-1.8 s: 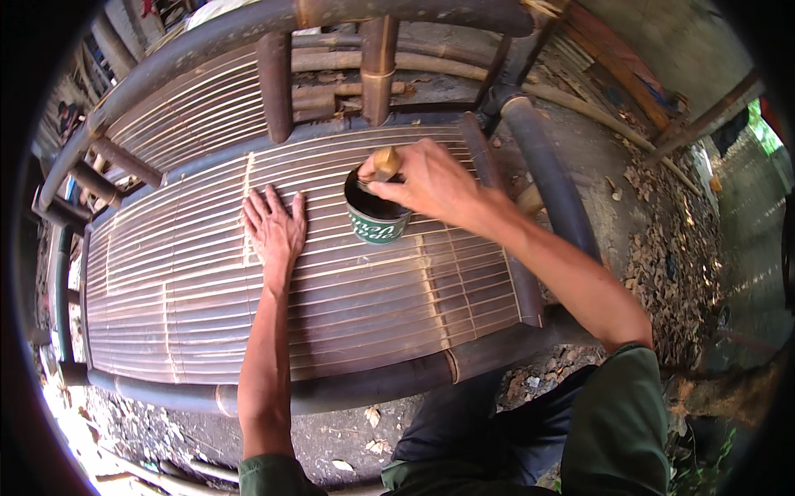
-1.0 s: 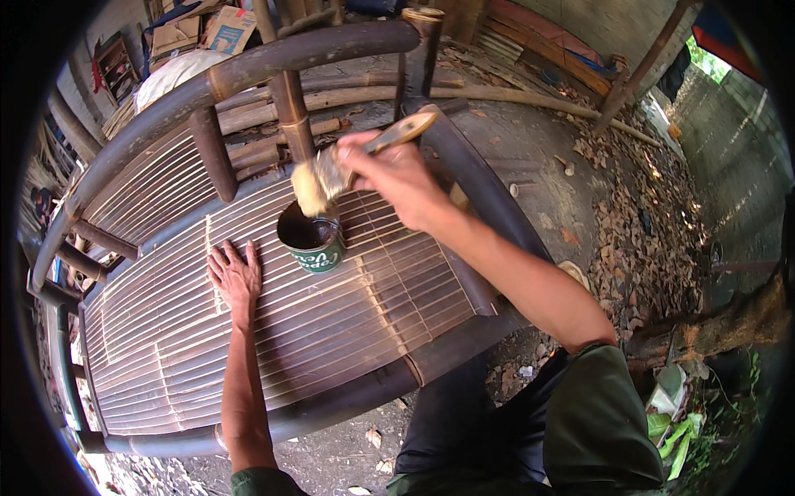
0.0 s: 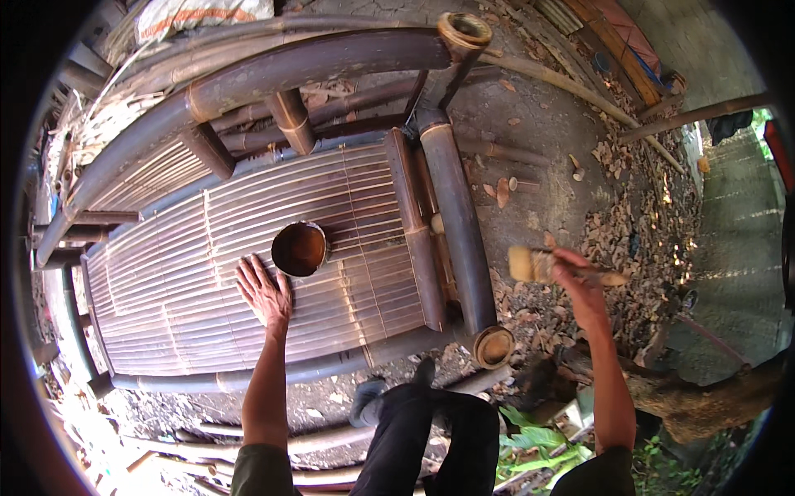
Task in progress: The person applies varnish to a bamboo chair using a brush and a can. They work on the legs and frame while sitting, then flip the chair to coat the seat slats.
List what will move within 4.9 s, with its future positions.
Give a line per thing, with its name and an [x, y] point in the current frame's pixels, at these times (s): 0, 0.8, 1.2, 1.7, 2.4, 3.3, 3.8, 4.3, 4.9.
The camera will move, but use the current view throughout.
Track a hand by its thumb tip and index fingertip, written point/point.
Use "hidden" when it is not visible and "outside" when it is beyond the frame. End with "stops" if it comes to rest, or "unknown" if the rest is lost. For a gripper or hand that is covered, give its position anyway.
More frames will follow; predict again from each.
wooden-handled paintbrush: [559, 269] [474, 260] [415, 138] [402, 132] [413, 137] [457, 116] [476, 46] [434, 125] [405, 159]
right hand: [556, 268]/[554, 251] [468, 244]/[457, 240] [413, 132]/[400, 131] [401, 134]/[395, 122] [417, 143]/[412, 133] [467, 116]/[450, 113] [477, 59]/[465, 55] [448, 136]/[424, 127] [425, 156]/[419, 150]

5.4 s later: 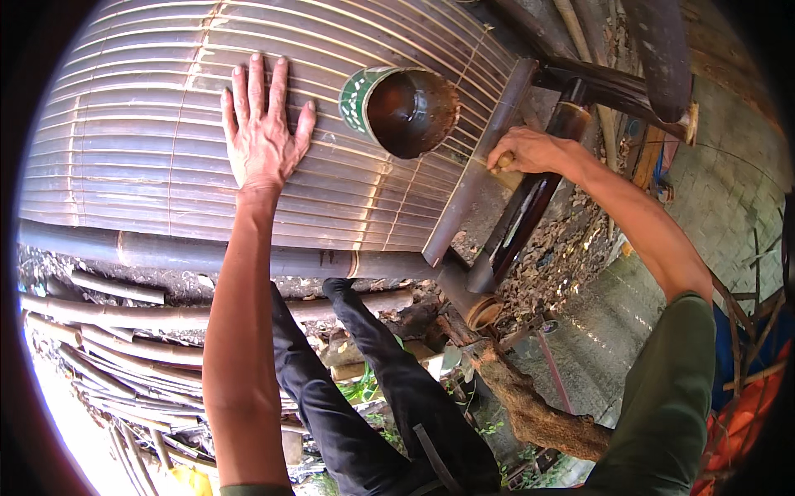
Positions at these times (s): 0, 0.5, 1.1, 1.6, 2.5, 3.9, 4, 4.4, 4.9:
wooden-handled paintbrush: [504, 165] [497, 152] [535, 103] [508, 144] [452, 246] [479, 256] [477, 253] [499, 274] [586, 139]
right hand: [508, 173]/[494, 166] [519, 160]/[510, 156] [552, 111]/[541, 102] [514, 140]/[520, 130] [451, 251]/[450, 249] [474, 260]/[480, 263] [480, 249]/[491, 253] [517, 253]/[510, 249] [584, 153]/[577, 136]

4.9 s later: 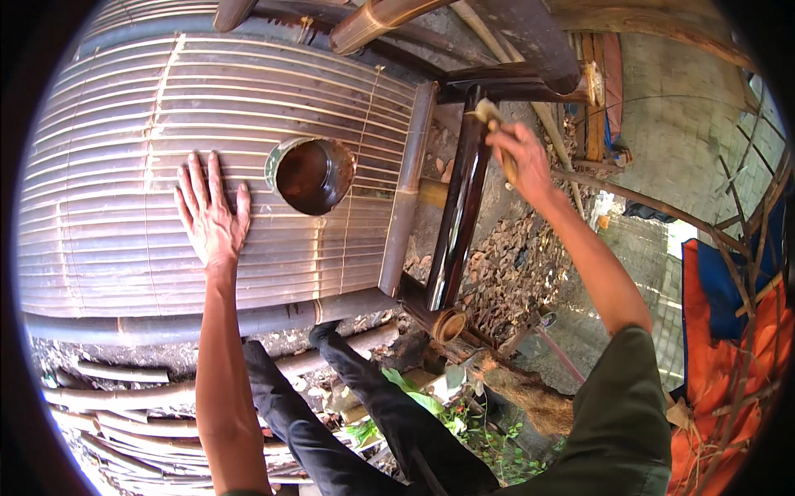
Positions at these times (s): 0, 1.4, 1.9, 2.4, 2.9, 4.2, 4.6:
wooden-handled paintbrush: [499, 139] [503, 331] [470, 356] [484, 345] [459, 365] [448, 149] [441, 101]
right hand: [502, 153]/[489, 140] [496, 337]/[500, 320] [465, 353]/[468, 347] [478, 338]/[482, 334] [447, 363]/[457, 356] [439, 151]/[440, 132] [433, 108]/[440, 91]

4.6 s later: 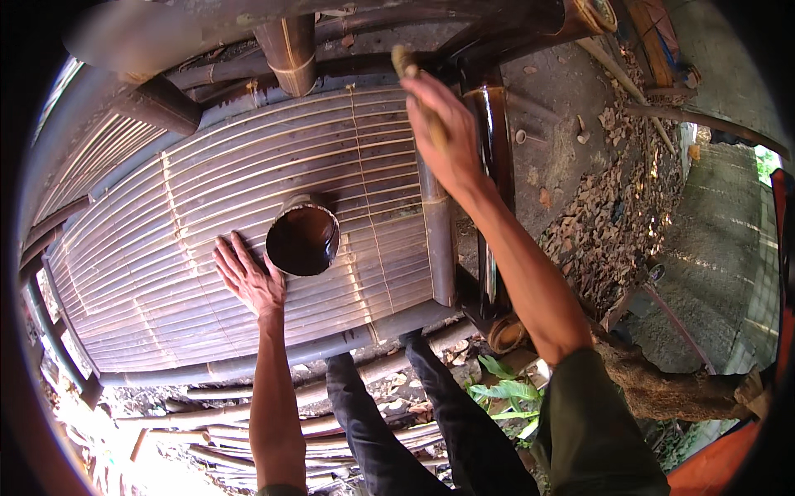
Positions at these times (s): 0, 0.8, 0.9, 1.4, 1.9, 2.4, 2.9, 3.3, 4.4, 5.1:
wooden-handled paintbrush: [420, 97] [445, 108] [448, 95] [454, 113] hidden hidden hidden [463, 235] [469, 257] [467, 246]
left hand: [268, 249]/[231, 233] [227, 287]/[217, 277] [235, 282]/[224, 273] [241, 282]/[231, 273] [256, 267]/[223, 252] [247, 269]/[231, 252] [243, 272]/[226, 255] [242, 257]/[225, 244] [246, 256]/[219, 241] [248, 261]/[219, 247]
right hand: [415, 109]/[412, 86] [452, 123]/[445, 115] [451, 118]/[445, 110] [448, 114]/[445, 102] [496, 127]/[490, 117] [504, 213]/[497, 206] [502, 256]/[493, 248] [484, 242]/[478, 237] [487, 253]/[479, 248] [495, 245]/[486, 241]

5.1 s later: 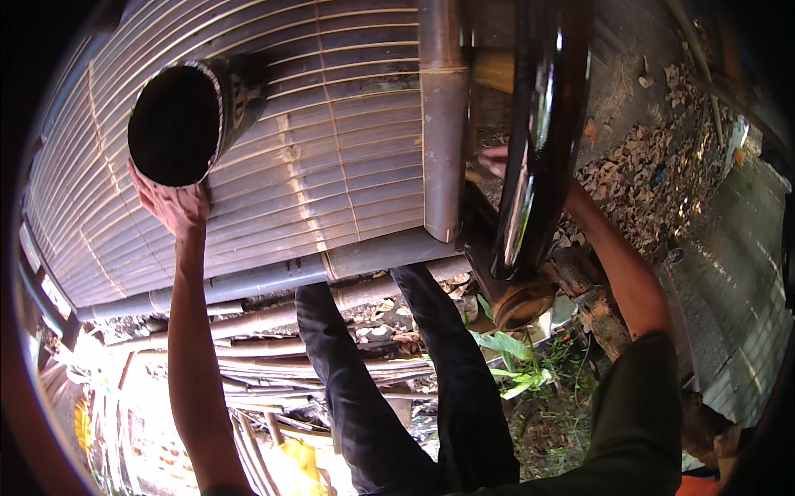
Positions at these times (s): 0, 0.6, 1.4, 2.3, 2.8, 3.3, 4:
wooden-handled paintbrush: [487, 161] [496, 31] outside [293, 374] [171, 163] [179, 153] [161, 182]
left hand: [190, 164]/[153, 151] [199, 155]/[148, 143] [204, 146]/[151, 134] unknown
right hand: [525, 167]/[513, 160] [553, 54]/[542, 50] outside [303, 414]/[393, 251] [173, 162]/[170, 120] [185, 149]/[187, 103] [164, 179]/[154, 136]

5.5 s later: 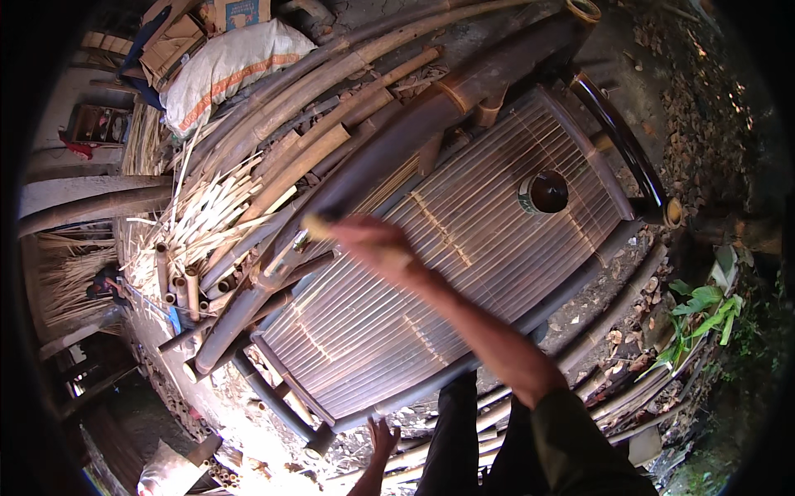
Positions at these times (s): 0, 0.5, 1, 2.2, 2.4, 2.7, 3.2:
wooden-handled paintbrush: [348, 238] [391, 199] [543, 66] [493, 120] [510, 114] [486, 117] [537, 100]
left hand: [400, 428]/[382, 415] [410, 423]/[399, 414] [436, 445]/[427, 440] [470, 413]/[458, 400] [460, 421]/[448, 406] [497, 390]/[474, 378] [504, 382]/[483, 373]
right hand: [341, 251]/[333, 236] [383, 218]/[371, 202] [539, 71]/[534, 65] [489, 111]/[482, 103] [503, 101]/[500, 96] [476, 109]/[474, 107] [523, 91]/[522, 91]

